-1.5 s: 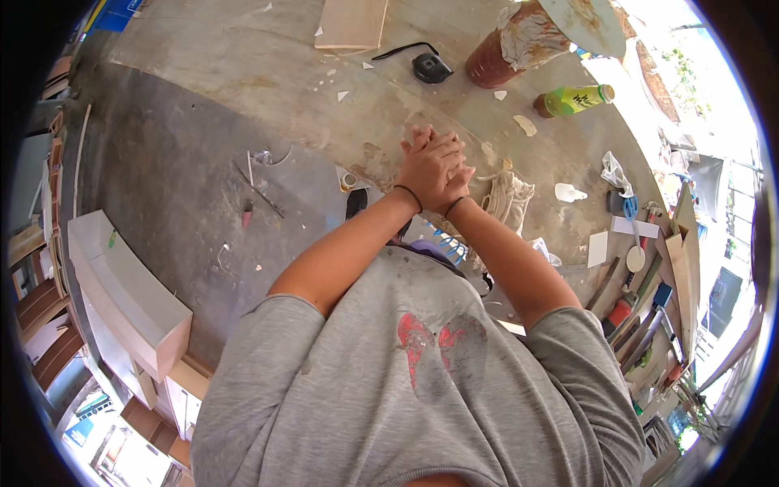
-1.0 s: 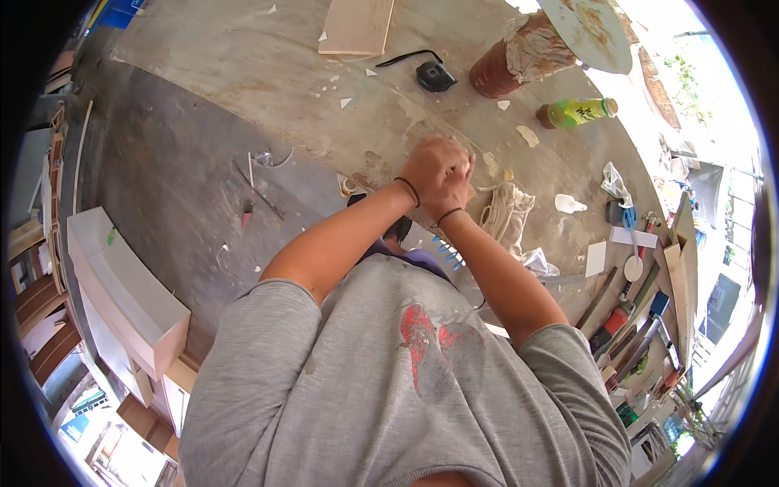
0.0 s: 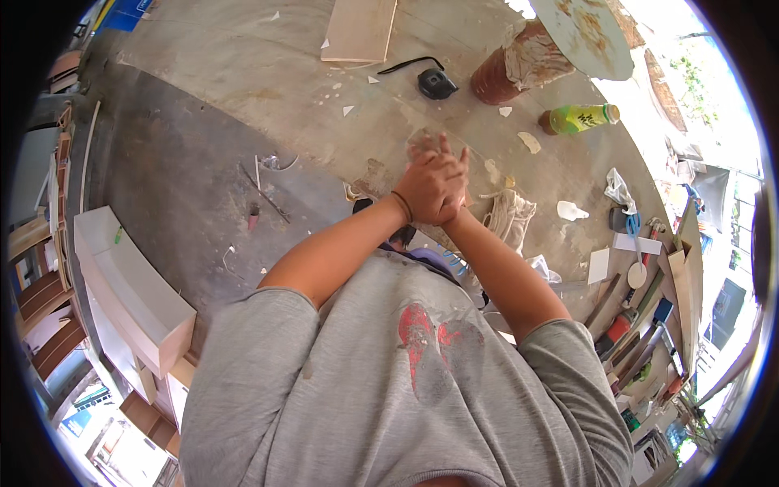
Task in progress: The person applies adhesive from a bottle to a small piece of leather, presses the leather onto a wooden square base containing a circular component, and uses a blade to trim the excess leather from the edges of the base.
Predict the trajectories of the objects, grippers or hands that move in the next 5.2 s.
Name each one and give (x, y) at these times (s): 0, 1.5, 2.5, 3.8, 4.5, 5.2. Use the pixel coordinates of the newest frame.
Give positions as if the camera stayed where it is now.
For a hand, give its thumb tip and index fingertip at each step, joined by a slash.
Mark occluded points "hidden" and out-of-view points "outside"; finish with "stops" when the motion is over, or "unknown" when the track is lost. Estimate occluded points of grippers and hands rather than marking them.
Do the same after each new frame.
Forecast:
wooden square with black disc: hidden (432, 208) (439, 177) (444, 213) (429, 227) (428, 203)
left hand: (453, 198)/(463, 179) (420, 146)/(412, 135) (389, 193)/(392, 169) (353, 242)/(354, 240) (322, 264)/(329, 265) (332, 253)/(338, 250)
right hand: (412, 175)/(414, 147) (435, 153)/(442, 136) (445, 205)/(448, 183) (478, 237)/(468, 212) (452, 245)/(448, 227) (437, 204)/(440, 196)

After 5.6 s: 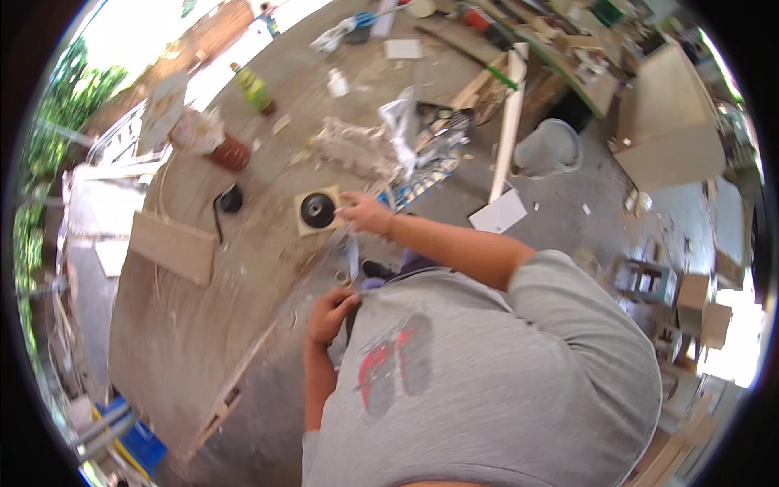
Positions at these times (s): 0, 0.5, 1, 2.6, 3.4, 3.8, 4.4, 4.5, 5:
red utility knife: hidden hidden hidden (552, 72) (347, 171) (338, 173) (350, 181) (356, 170) (358, 175)
left hand: (359, 298)/(360, 297) (397, 260)/(395, 261) (412, 233)/(408, 236) (473, 184)/(472, 192) (377, 191)/(368, 180) (360, 200)/(356, 187) (373, 221)/(374, 212) (371, 221)/(370, 214) (317, 218)/(307, 202)
right hand: (339, 211)/(342, 197) (500, 125)/(494, 123) (593, 80)/(594, 77) (563, 74)/(554, 67) (361, 183)/(350, 180) (348, 191)/(338, 179) (350, 185)/(348, 172) (354, 178)/(353, 163) (359, 189)/(353, 170)

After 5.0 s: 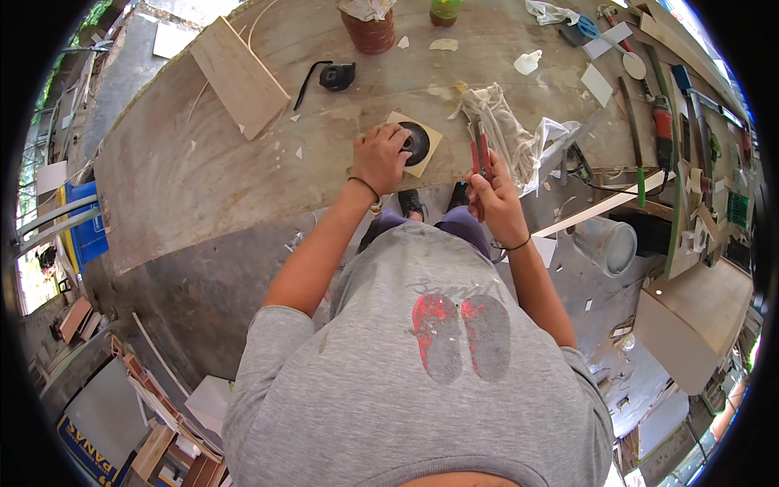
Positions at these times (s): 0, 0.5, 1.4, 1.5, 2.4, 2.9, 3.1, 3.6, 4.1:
red utility knife: (481, 161) (456, 157) (433, 139) (432, 140) (432, 157) (432, 168) (435, 168) (438, 162) (425, 142)
left hand: (407, 157)/(408, 136) (404, 148)/(399, 129) (401, 135)/(395, 126) (401, 136)/(396, 125) (398, 134)/(398, 119) (397, 133)/(399, 119) (400, 132)/(397, 120) (396, 139)/(383, 126) (398, 141)/(390, 129)
right hand: (474, 176)/(479, 150) (451, 174)/(458, 159) (441, 152)/(443, 143) (441, 153)/(445, 146) (438, 172)/(443, 164) (435, 185)/(441, 178) (436, 184)/(442, 175) (445, 175)/(447, 167) (433, 152)/(437, 147)

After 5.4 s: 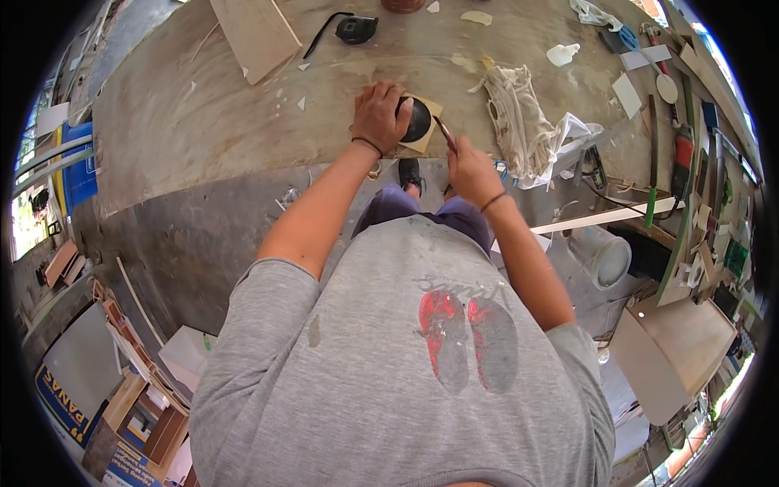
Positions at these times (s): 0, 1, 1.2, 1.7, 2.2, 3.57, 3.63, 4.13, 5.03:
red utility knife: (448, 139) (435, 110) (435, 112) (436, 121) (442, 137) (439, 101) (435, 103) (442, 112) (439, 126)
left hand: (407, 103)/(402, 90) (409, 106)/(404, 93) (409, 106)/(402, 94) (406, 107)/(405, 100) (408, 108)/(404, 101) (413, 123)/(407, 102) stops
right hand: (450, 154)/(455, 147) (446, 121)/(448, 118) (446, 122)/(448, 119) (445, 132)/(450, 129) (445, 155)/(452, 151) (432, 118)/(437, 98) (433, 120)/(434, 101) (443, 123)/(448, 118) (441, 137)/(447, 135)

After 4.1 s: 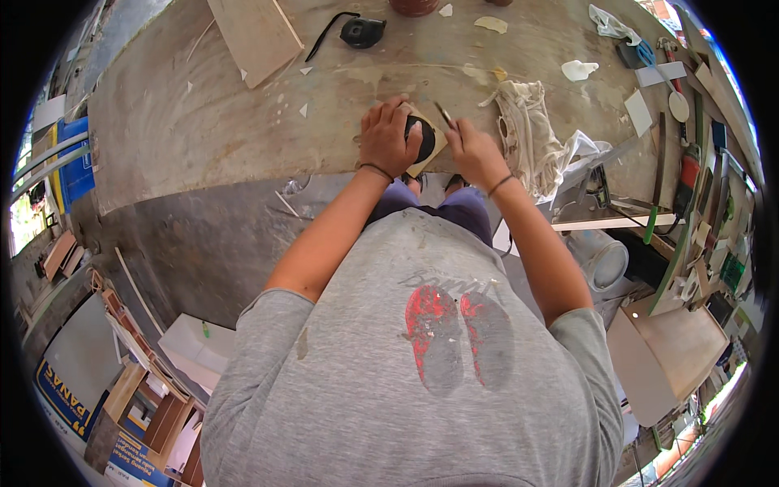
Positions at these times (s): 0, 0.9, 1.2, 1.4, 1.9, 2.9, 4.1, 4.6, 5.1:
wooden square with black disc: (421, 139) (426, 140) (425, 140) (423, 140) (423, 137) (425, 149) (435, 162) (429, 179) (423, 158)
red utility knife: (449, 122) (445, 135) (444, 144) (443, 152) (442, 171) (475, 155) (496, 118) (489, 136) (476, 126)
left hand: (415, 127)/(411, 109) (417, 126)/(418, 108) (413, 126)/(418, 108) (410, 125)/(416, 107) (411, 121)/(416, 104) (422, 128)/(426, 103) (411, 105)/(444, 119) (448, 151)/(422, 139) (428, 129)/(412, 120)
right hand: (449, 134)/(454, 128) (446, 147)/(453, 145) (446, 151)/(453, 150) (444, 161)/(451, 159) (438, 189)/(448, 184) (455, 154)/(452, 159) (469, 131)/(470, 129) (464, 143)/(462, 154) (456, 134)/(455, 134)

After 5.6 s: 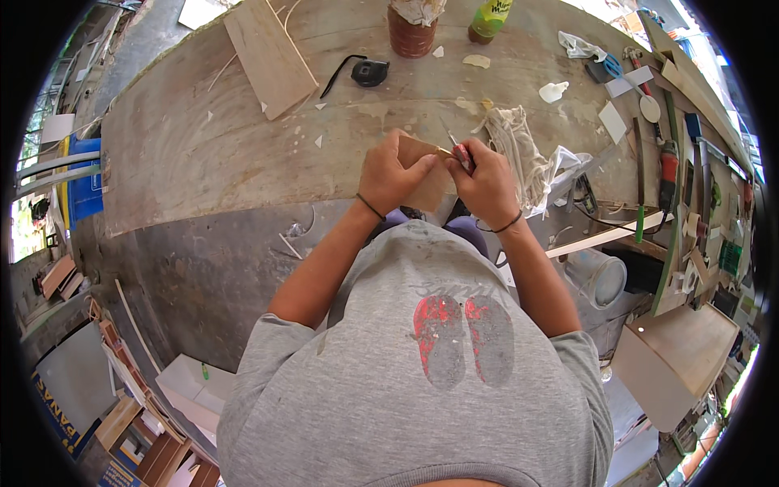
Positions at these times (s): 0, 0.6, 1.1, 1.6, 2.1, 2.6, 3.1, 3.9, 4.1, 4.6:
wooden square with black disc: (425, 174) (430, 175) (438, 186) (440, 193) (428, 181) (427, 191) (424, 180) (416, 176) (422, 176) (422, 170)
red utility knife: (463, 155) (479, 210) (480, 239) (484, 244) (489, 187) (485, 169) (510, 148) (528, 152) (530, 155) (509, 138)
small wood corner scrap: hidden hidden hidden hidden hidden hidden (485, 151) (491, 150) (491, 149) (472, 126)
left hand: (431, 157)/(411, 146) (446, 175)/(423, 162) (445, 190)/(422, 183) (448, 197)/(423, 191) (440, 186)/(415, 167) (440, 188)/(416, 165) (436, 162)/(415, 151) (408, 138)/(417, 136) (419, 147)/(414, 129) (424, 156)/(395, 115)
right hand: (451, 162)/(459, 156) (468, 182)/(477, 167) (457, 203)/(477, 188) (456, 212)/(478, 194) (461, 193)/(467, 174) (460, 190)/(457, 189) (484, 154)/(479, 157) (503, 152)/(497, 146) (505, 152)/(499, 150) (494, 137)/(502, 120)

